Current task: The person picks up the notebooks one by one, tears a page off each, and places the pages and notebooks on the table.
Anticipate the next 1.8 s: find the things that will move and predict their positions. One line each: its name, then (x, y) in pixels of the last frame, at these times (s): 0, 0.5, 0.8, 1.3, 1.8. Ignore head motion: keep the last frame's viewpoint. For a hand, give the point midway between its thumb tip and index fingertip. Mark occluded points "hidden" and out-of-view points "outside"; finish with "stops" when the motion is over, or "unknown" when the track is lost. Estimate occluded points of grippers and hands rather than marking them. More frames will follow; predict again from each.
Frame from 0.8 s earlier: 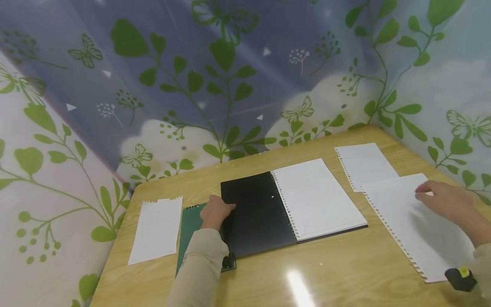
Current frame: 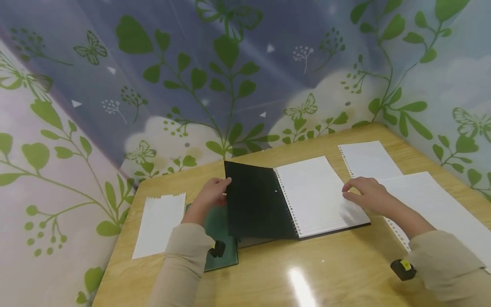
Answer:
black spiral notebook: (293, 203) (299, 198) (307, 198) (310, 191) (318, 190)
left hand: (232, 183) (249, 166) (266, 171) (296, 192) (305, 205)
right hand: (337, 191) (297, 192) (283, 182) (317, 170) (347, 185)

